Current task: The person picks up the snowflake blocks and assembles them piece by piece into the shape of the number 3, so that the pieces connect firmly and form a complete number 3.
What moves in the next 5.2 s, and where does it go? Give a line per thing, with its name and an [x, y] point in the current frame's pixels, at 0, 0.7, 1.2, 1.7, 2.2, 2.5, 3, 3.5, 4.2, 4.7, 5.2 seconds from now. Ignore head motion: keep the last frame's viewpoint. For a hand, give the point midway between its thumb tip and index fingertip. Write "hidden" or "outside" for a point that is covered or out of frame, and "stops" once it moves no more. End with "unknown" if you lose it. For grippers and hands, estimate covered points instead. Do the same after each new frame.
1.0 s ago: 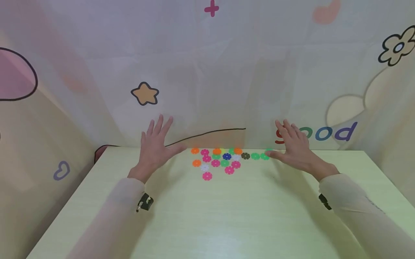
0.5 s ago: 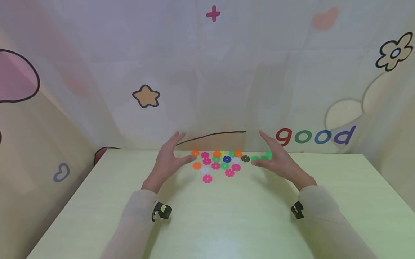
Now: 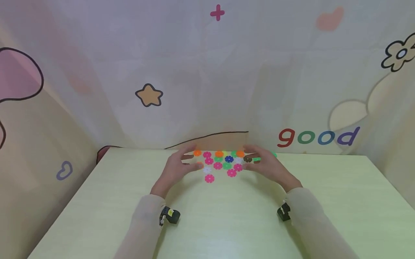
pink snowflake block: [209, 178] [209, 178] [210, 178] [211, 178] [210, 179] [209, 177] [212, 171] [216, 166] [218, 164] stops
pink snowflake block: [232, 173] [232, 173] [231, 173] [231, 173] [232, 172] [233, 171] [235, 166] [230, 162] [228, 162] stops
left hand: [202, 153] [210, 168] [213, 173] [213, 174] [214, 175] [213, 174] [214, 166] [216, 161] [219, 159] stops
right hand: [243, 154] [234, 167] [232, 170] [231, 170] [232, 169] [234, 168] [236, 165] [233, 162] [233, 162] [231, 165] [230, 165]

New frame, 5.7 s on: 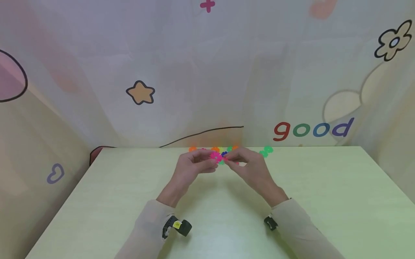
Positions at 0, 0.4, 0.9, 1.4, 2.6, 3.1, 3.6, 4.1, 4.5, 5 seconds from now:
pink snowflake block: [216, 157] [209, 154] [199, 156] [196, 161] [198, 162] [203, 163] [205, 165] stops
pink snowflake block: [223, 158] [215, 159] [198, 165] hidden [197, 170] [201, 172] [204, 174] stops
white snowflake block: hidden [205, 167] [205, 167] [205, 167] [206, 167] [213, 158] [213, 159] [213, 160] stops
left hand: [216, 155] [208, 151] [200, 151] [197, 154] [198, 156] [204, 157] [206, 157] stops
right hand: [226, 160] [222, 162] [221, 150] [211, 160] [210, 163] [217, 156] [218, 157] stops

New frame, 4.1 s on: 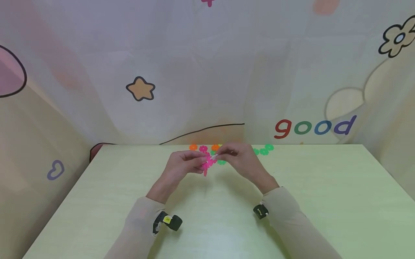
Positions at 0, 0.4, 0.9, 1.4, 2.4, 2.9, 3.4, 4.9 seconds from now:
white snowflake block: [213, 158] [211, 158] [211, 159] [207, 158] [203, 156] [204, 157] [207, 157] hidden
pink snowflake block: [212, 160] [212, 160] [212, 160] [212, 160] [211, 161] [213, 160] [219, 151] [217, 154]
right hand: [218, 156] [216, 157] [216, 156] [214, 150] [212, 159] [215, 158] [222, 148] [220, 152]

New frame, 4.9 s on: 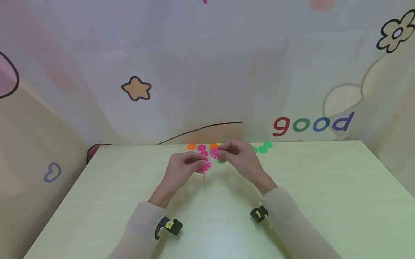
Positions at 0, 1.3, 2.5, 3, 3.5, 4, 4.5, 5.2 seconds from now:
pink snowflake block: [206, 166] [214, 172] [201, 171] [200, 170] [200, 171] [202, 174] [203, 177] [203, 179]
pink snowflake block: [204, 176] [221, 178] [208, 176] [207, 175] [208, 177] [208, 181] [209, 185] [209, 188]
white snowflake block: hidden [213, 165] [199, 164] [198, 162] [199, 164] [202, 166] [203, 169] [204, 170]
pink snowflake block: [215, 153] [211, 157] [198, 156] [198, 155] [200, 156] [203, 158] [205, 161] [206, 163]
pink snowflake block: [204, 154] [204, 154] [204, 154] [204, 154] [206, 153] [212, 149] [213, 152] [211, 156]
left hand: [208, 159] [211, 157] [199, 154] [198, 154] [199, 153] [203, 153] [205, 155] [207, 156]
right hand: [218, 151] [216, 153] [211, 148] [205, 153] [208, 153] [215, 147] [217, 150] [215, 154]

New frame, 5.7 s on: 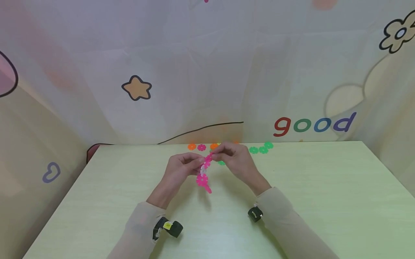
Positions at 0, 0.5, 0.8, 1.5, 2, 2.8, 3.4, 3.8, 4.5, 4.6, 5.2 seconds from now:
pink snowflake block: [202, 181] [208, 182] [216, 182] [216, 177] [216, 179] [216, 182] [213, 183] [211, 183] [205, 182] [204, 182] [213, 181]
pink snowflake block: [208, 189] [217, 189] [226, 185] [225, 179] [225, 181] [225, 186] [221, 189] [218, 190] [210, 189] [211, 190] [221, 186]
white snowflake block: [203, 171] [206, 173] [213, 175] [212, 171] [213, 172] [214, 174] [212, 175] [210, 175] [205, 173] [205, 174] [211, 173]
green snowflake block: [222, 163] [222, 163] [222, 163] [222, 163] [221, 160] [222, 152] [220, 151] [221, 152] [218, 155] [218, 155] [218, 152]
right hand: [214, 155] [213, 154] [212, 154] [222, 150] [221, 159] [224, 148] [223, 146] [222, 147] [219, 151] [218, 151] [220, 147]

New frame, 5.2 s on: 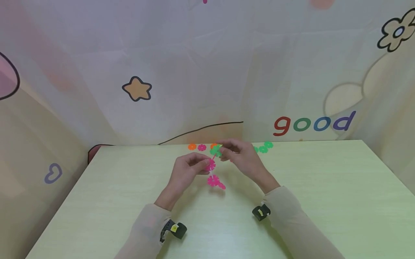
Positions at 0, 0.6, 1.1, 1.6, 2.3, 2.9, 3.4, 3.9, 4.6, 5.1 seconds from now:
pink snowflake block: [213, 181] [224, 181] [223, 182] [222, 183] [222, 185] [221, 188] [221, 193] [221, 196] stops
pink snowflake block: [221, 186] [233, 181] [232, 182] [231, 183] [232, 185] [231, 189] [231, 195] [232, 199] stops
white snowflake block: [211, 173] [220, 177] [218, 179] [216, 179] [216, 181] [216, 183] [216, 186] stops
pink snowflake block: [211, 165] [215, 170] [213, 172] [211, 173] [211, 174] [211, 176] [211, 178] [211, 179] stops
pink snowflake block: [213, 158] [215, 163] [212, 165] [210, 166] [210, 167] [210, 168] [211, 170] stops
green snowflake block: [218, 151] [215, 155] [213, 157] [210, 158] [211, 159] [211, 160] [213, 162] stops
pink snowflake block: [234, 160] [234, 160] [234, 160] [234, 160] [234, 160] [227, 152] [221, 153] [219, 156] [215, 157] [216, 157]
right hand: [220, 146] [218, 150] [217, 151] [233, 152] [233, 158] [229, 151] [225, 151] [223, 153] [219, 156] [218, 155]

